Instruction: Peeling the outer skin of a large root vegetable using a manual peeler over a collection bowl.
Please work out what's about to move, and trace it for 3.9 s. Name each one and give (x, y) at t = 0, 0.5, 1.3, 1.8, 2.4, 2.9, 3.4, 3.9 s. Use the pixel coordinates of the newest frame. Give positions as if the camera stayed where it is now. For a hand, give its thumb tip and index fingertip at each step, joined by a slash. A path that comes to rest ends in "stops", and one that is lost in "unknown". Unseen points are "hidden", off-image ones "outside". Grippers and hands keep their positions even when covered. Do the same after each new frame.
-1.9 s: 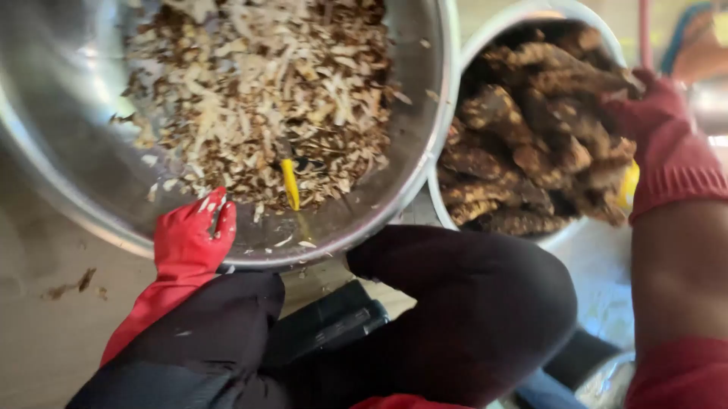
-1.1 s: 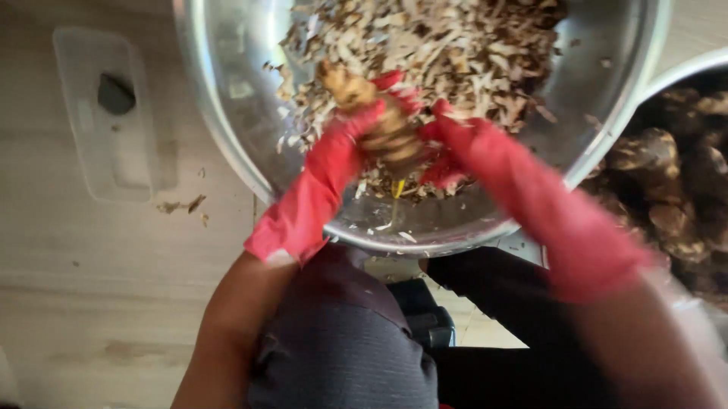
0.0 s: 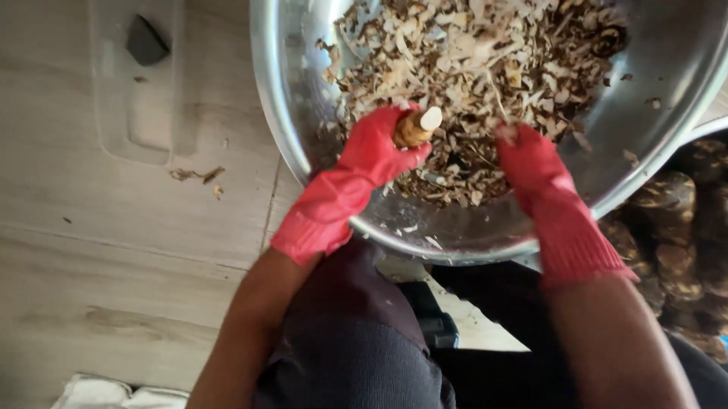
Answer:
taro root: (416, 126) (394, 122) (433, 143) (420, 129) (419, 127) (416, 128) (396, 134) (394, 139)
yellow-handled peeler: (503, 119) (428, 150) (501, 108) (442, 147) (437, 151) (481, 134) (448, 121) (456, 114)
left hand: (431, 151)/(416, 118) (388, 80)/(387, 99) (426, 113)/(448, 121) (454, 169)/(436, 112) (426, 170)/(426, 112) (438, 151)/(418, 103) (383, 77)/(414, 87) (391, 86)/(419, 111)
right hand: (483, 147)/(497, 148) (424, 167)/(421, 159) (481, 112)/(471, 111) (455, 159)/(469, 151) (440, 171)/(458, 171) (479, 148)/(484, 155) (468, 142)/(456, 147) (463, 139)/(460, 132)

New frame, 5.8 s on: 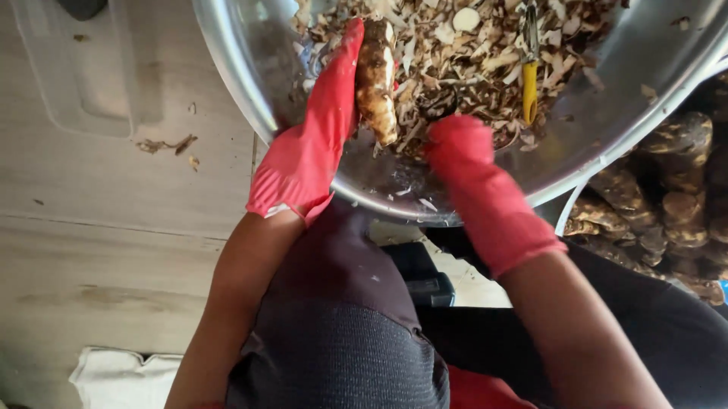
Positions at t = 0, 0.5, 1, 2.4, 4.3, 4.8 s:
black Y-shaped peeler: hidden hidden (459, 122) (459, 122) (435, 38) (424, 51)
left hand: (342, 108)/(361, 41) (344, 21)/(381, 34) (345, 20)/(360, 51) (369, 17)/(394, 36) (359, 28)/(372, 18) (364, 36)/(375, 21)
right hand: (434, 151)/(428, 150) (470, 148)/(484, 149) (603, 111)/(588, 89) outside (447, 86)/(433, 52) (424, 87)/(444, 42)

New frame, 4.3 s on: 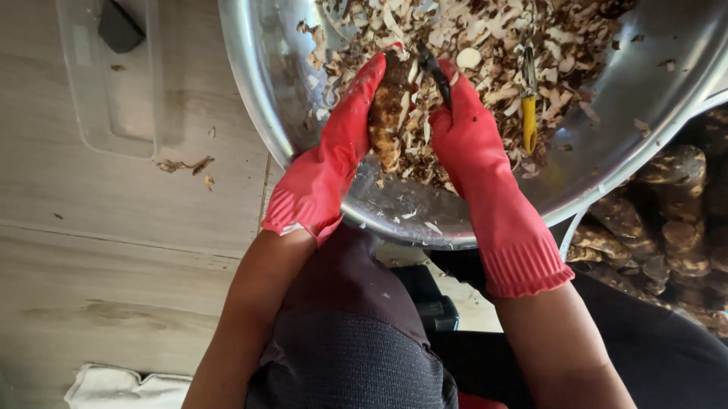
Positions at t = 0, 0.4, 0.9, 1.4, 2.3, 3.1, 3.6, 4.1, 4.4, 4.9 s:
taro root: (389, 111) (392, 118) (389, 119) (400, 120) (398, 118) (721, 226) (548, 221) (521, 206) (536, 230) (523, 182)
black Y-shaped peeler: (436, 75) (426, 86) (423, 88) (430, 78) (431, 78) outside (655, 190) (579, 160) (580, 147) (571, 159)
left hand: (366, 65)/(379, 55) (371, 72)/(381, 58) (373, 66)/(401, 67) (399, 67)/(405, 65) (386, 62)/(384, 55) outside (608, 158)/(588, 129) (622, 155)/(559, 99) (667, 178)/(600, 97) (527, 109)/(570, 100)
right hand: (447, 118)/(434, 88) (425, 119)/(444, 79) (423, 120)/(442, 83) (434, 105)/(440, 70) (428, 126)/(445, 82) outside (654, 260)/(694, 176) (557, 208)/(630, 152) (558, 200)/(633, 146) (552, 209)/(638, 139)

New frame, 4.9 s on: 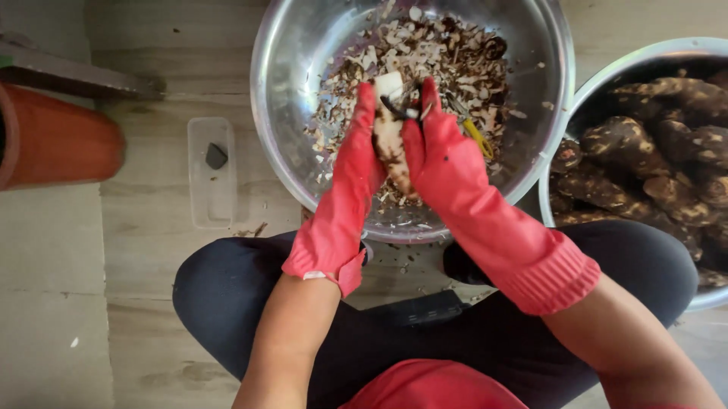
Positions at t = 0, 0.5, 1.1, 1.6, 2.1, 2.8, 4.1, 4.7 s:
taro root: (392, 132) (366, 100) (400, 144) (400, 141) (393, 142) (381, 130) (354, 103) (378, 114)
black Y-shaped peeler: (407, 110) (386, 151) (413, 97) (414, 105) (407, 101) (404, 109) (380, 166) (393, 131)
left hand: (355, 88)/(397, 85) (338, 71)/(363, 76) (368, 84)/(410, 102) (384, 86)/(411, 79) (367, 86)/(402, 100) (351, 78)/(391, 85) (334, 69)/(344, 71) (346, 71)/(346, 79)
right hand: (402, 135)/(425, 86) (394, 161)/(407, 120) (418, 117)/(438, 72) (422, 121)/(433, 82) (411, 123)/(423, 96) (414, 125)/(413, 121) (393, 170)/(396, 137) (403, 142)/(403, 111)

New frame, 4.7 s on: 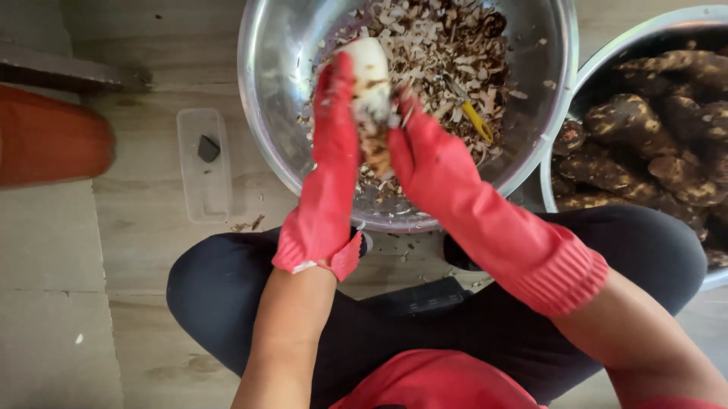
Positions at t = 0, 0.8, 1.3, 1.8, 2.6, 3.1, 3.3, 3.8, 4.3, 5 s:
taro root: (371, 102) (388, 122) (364, 110) (356, 109) (364, 95) (384, 122) (348, 100) (338, 94) (378, 118) (372, 111)
black Y-shaped peeler: (387, 119) (406, 92) (391, 136) (382, 128) (385, 112) (397, 80) (379, 160) (377, 149) (412, 84) (410, 112)
left hand: (334, 57)/(337, 65) (371, 70)/(395, 70) (335, 63)/(386, 79) (311, 70)/(372, 86) (325, 59)/(328, 54) (351, 61)/(395, 63) (309, 59)/(362, 68) (298, 54)/(346, 60) (363, 68)/(388, 63) (361, 67)/(382, 62)
right hand: (398, 132)/(397, 98) (417, 108)/(417, 83) (408, 137)/(403, 119) (390, 152)/(399, 132) (394, 132)/(401, 100) (407, 96)/(415, 67) (392, 159)/(388, 138) (391, 161)/(394, 124) (421, 105)/(414, 105) (419, 129)/(419, 92)

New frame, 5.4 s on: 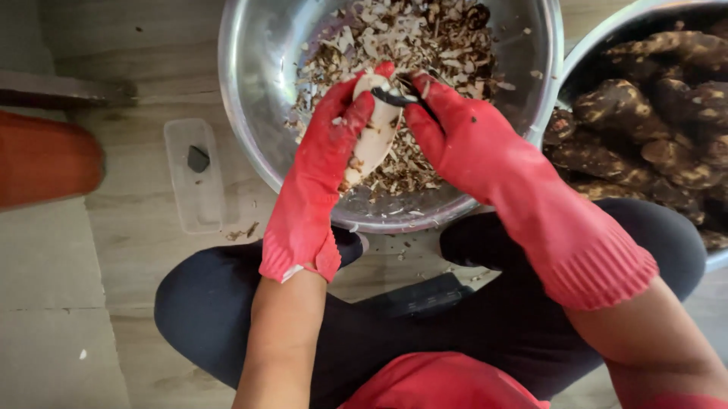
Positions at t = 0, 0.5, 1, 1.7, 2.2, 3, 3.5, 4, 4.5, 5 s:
taro root: (372, 127) (356, 113) (346, 111) (341, 117) (343, 115) (342, 116) (318, 112) (352, 96) (387, 113) (388, 102)
black Y-shaped peeler: (398, 98) (375, 125) (386, 122) (367, 161) (368, 120) (366, 140) (360, 144) (372, 141) (409, 74) (429, 65)
left hand: (369, 97)/(387, 74) (332, 67)/(354, 53) (315, 63)/(335, 47) (304, 72)/(350, 62) (306, 69)/(361, 72) (301, 70)/(358, 75) (259, 81)/(316, 74) (336, 72)/(370, 86) (384, 99)/(391, 86) (415, 130)/(389, 78)
right hand: (412, 115)/(414, 90) (388, 138)/(392, 92) (390, 139)/(394, 96) (383, 165)/(379, 130) (388, 139)/(386, 145) (384, 150)/(378, 112) (374, 159)/(373, 119) (382, 155)/(386, 109) (418, 96)/(423, 65) (440, 90)/(453, 61)

